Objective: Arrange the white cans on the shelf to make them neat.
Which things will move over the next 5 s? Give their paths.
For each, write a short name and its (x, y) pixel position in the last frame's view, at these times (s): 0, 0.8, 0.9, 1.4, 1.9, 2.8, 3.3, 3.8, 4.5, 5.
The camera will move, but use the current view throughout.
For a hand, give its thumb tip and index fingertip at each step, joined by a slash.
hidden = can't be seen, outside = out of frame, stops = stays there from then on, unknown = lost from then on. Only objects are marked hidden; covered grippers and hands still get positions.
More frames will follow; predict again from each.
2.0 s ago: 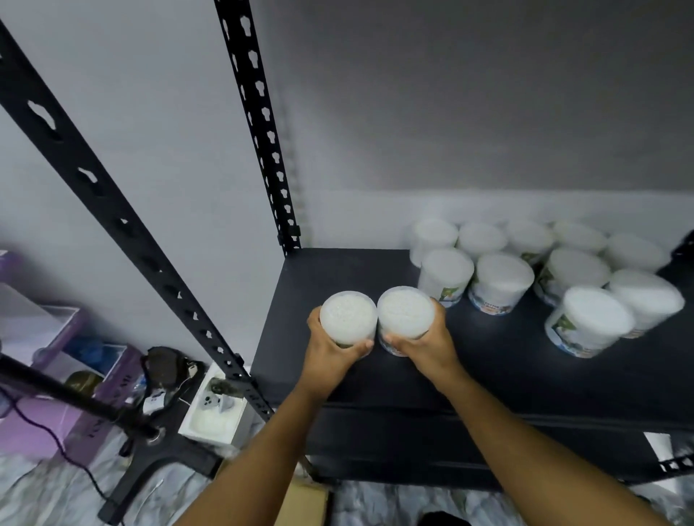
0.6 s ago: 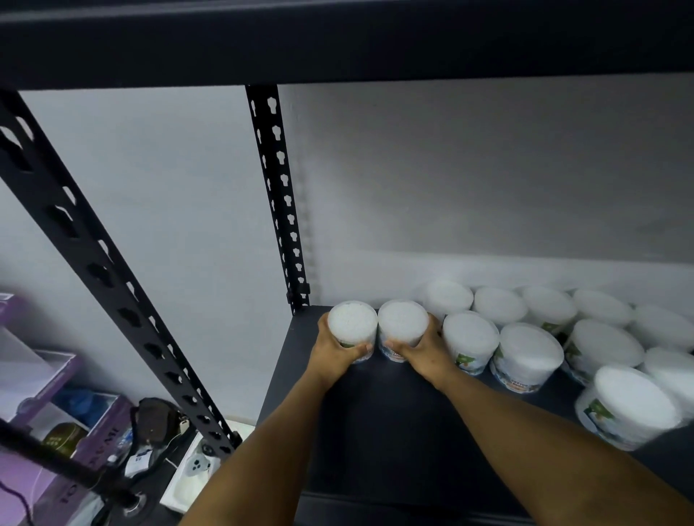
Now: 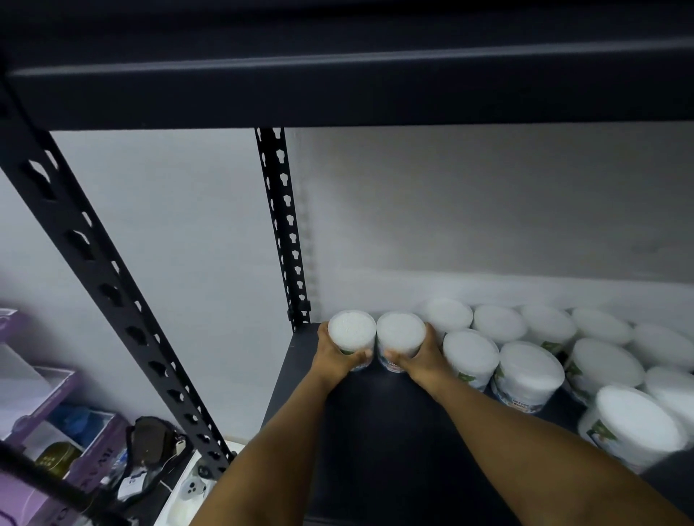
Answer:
white can: (632, 427) (632, 427) (632, 427) (632, 427) (632, 427) (633, 428) (659, 434) (682, 427) (662, 406) (668, 402)
white can: (672, 396) (672, 396) (672, 396) (672, 396) (672, 396) (664, 406) (692, 417) outside outside outside
left hand: (373, 357)/(339, 324) (376, 413)/(350, 372) (386, 422)/(360, 380) (553, 509)/(500, 443) (682, 495)/(616, 424) (684, 453)/(623, 390) outside/(651, 397) outside/(675, 391) outside/(660, 373) outside/(663, 369)
right hand: (385, 355)/(413, 327) (410, 414)/(429, 379) (425, 426)/(445, 388) outside/(613, 460) outside outside outside outside outside outside

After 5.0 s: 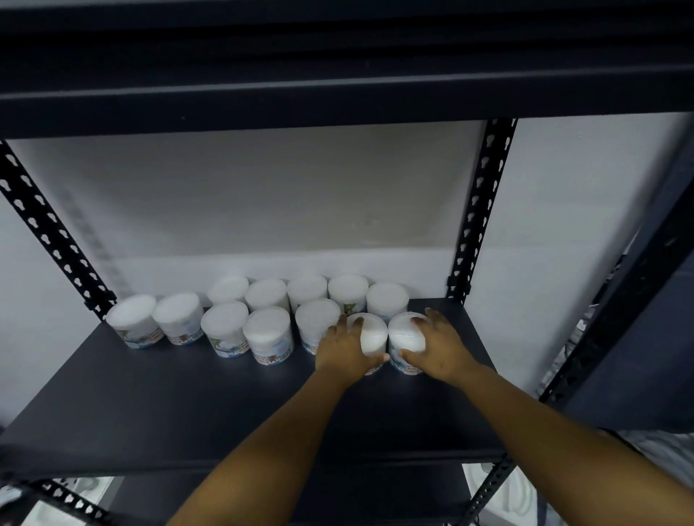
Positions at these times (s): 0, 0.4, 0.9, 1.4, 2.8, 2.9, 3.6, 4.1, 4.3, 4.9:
white can: (318, 323) (318, 323) (318, 323) (318, 323) (320, 325) (320, 325) (324, 297) (344, 315) (356, 342) (372, 391)
white can: (387, 300) (387, 300) (387, 300) (387, 300) (381, 297) (381, 295) (384, 276) (401, 300) (407, 334) (418, 383)
left hand: (383, 355)/(358, 315) (367, 350)/(360, 322) (366, 347)/(360, 319) (367, 348)/(359, 319) (333, 338)/(326, 299) (331, 337)/(324, 297) (338, 304)/(319, 263) (358, 325)/(337, 274) (367, 350)/(347, 297) (386, 405)/(365, 347)
right hand: (400, 351)/(414, 315) (407, 352)/(410, 325) (407, 350)/(409, 321) (405, 349)/(410, 320) (368, 307)/(381, 281) (369, 307)/(380, 280) (374, 280)/(384, 245) (389, 308)/(397, 264) (397, 338)/(403, 294) (409, 397)/(417, 348)

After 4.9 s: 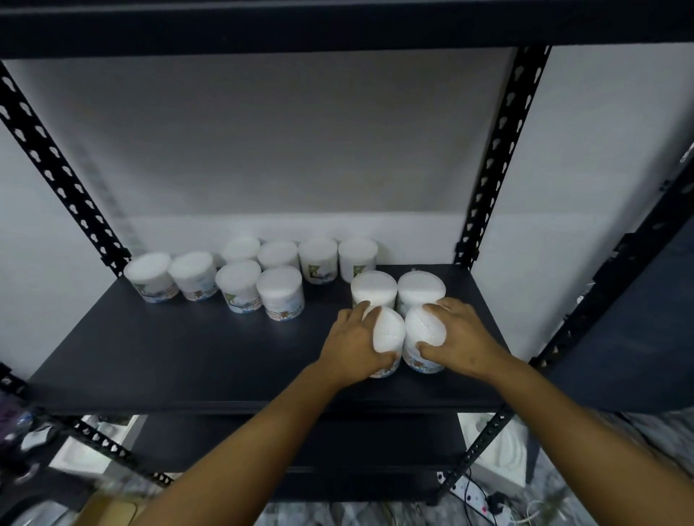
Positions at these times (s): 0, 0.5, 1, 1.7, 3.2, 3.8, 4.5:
left hand: (395, 354)/(375, 302) (394, 352)/(376, 306) (395, 347)/(376, 302) (383, 346)/(369, 321) (383, 343)/(372, 316) stops
right hand: (417, 347)/(426, 304) (414, 350)/(426, 314) (414, 343)/(426, 310) (415, 343)/(423, 320) (422, 345)/(425, 316) stops

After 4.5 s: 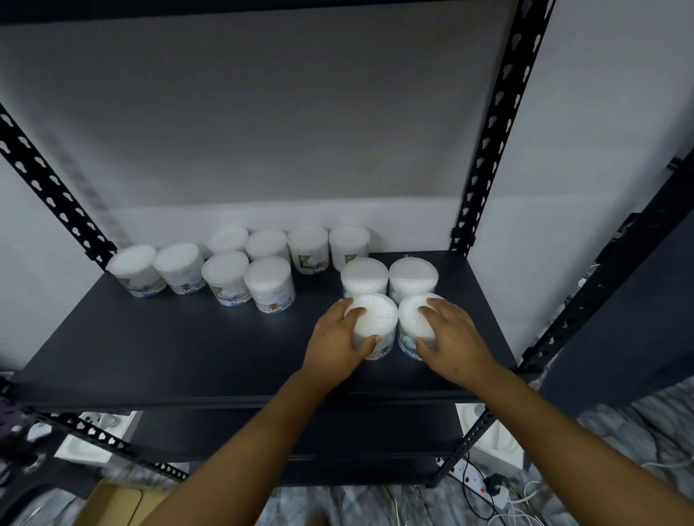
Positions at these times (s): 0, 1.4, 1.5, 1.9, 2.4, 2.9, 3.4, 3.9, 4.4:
white can: (228, 278) (228, 278) (228, 278) (235, 276) (242, 279) (247, 284) (267, 289) (283, 295) (277, 294)
white can: (270, 284) (270, 284) (270, 284) (266, 283) (272, 285) (277, 285) (305, 286) (319, 292) (319, 292)
left hand: (376, 335)/(361, 305) (283, 296)/(268, 267) (258, 291)/(251, 264) (231, 280)/(221, 255) (232, 281)/(224, 249) (239, 286)/(227, 253) (259, 294)/(247, 261) (277, 302)/(267, 265) (270, 304)/(261, 270)
right hand: (417, 339)/(422, 307) (299, 296)/(320, 262) (279, 292)/(301, 259) (238, 288)/(266, 255) (238, 290)/(263, 260) (244, 289)/(269, 263) (277, 294)/(294, 258) (291, 301)/(309, 268) (296, 307)/(310, 274)

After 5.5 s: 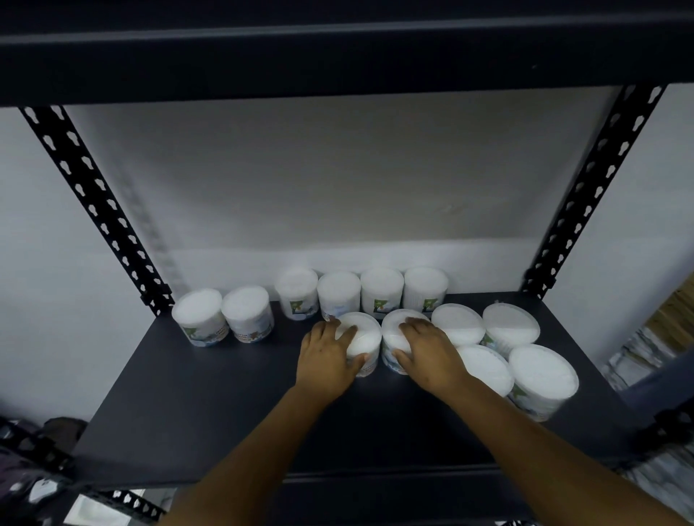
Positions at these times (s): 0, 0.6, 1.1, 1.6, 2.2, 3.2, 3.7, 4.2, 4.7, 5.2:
white can: (382, 291) (382, 291) (382, 291) (382, 291) (382, 291) (382, 291) (386, 287) (386, 288) (389, 284) (381, 268)
white can: (425, 290) (425, 290) (425, 290) (425, 290) (425, 290) (425, 290) (423, 285) (420, 287) (425, 285) (421, 267)
left hand: (364, 353)/(353, 321) (364, 352)/(357, 321) (358, 353)/(354, 322) (358, 352)/(355, 321) (357, 350)/(356, 322) (386, 318)/(368, 297) (395, 298)/(374, 267) (397, 297)/(376, 266) (403, 290)/(381, 258) (397, 268)/(365, 230)
right hand: (394, 350)/(400, 322) (393, 350)/(400, 320) (394, 351)/(401, 323) (395, 348)/(397, 317) (395, 345)/(396, 316) (397, 312)/(418, 301) (415, 297)/(432, 266) (408, 296)/(424, 265) (414, 289)/(428, 260) (410, 274)/(427, 237)

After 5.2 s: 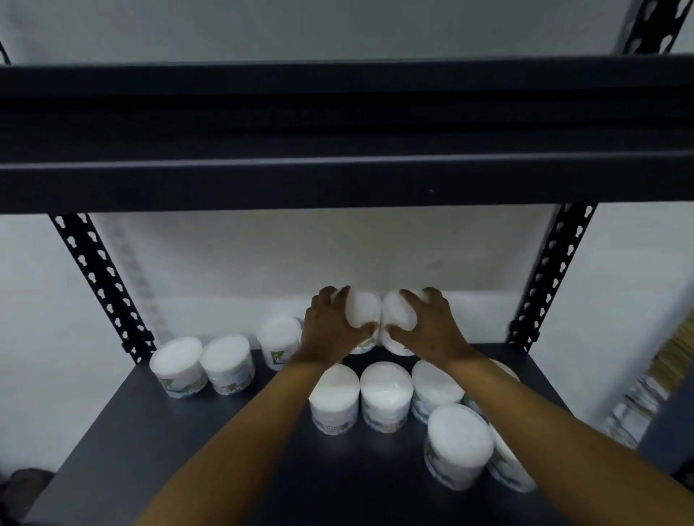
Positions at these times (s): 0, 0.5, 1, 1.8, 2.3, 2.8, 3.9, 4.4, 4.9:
white can: (361, 320) (316, 372) (319, 455) (337, 453) (337, 450) (337, 448) (338, 450) stops
white can: (400, 320) (367, 378) (375, 461) (393, 457) stops
left hand: (374, 322)/(344, 283) (331, 390)/(302, 339) (341, 479)/(308, 408) (361, 475)/(320, 420) (351, 473)/(328, 435) (355, 470)/(329, 430) (352, 473)/(333, 440) (347, 476)/(332, 441) (347, 478)/(331, 446)
right hand: (387, 329)/(405, 291) (350, 397)/(372, 343) (359, 478)/(382, 415) (384, 490)/(394, 431) (397, 479)/(394, 431) (404, 484)/(399, 435) (397, 487)/(397, 439) (393, 480)/(398, 434) (385, 479)/(392, 426)

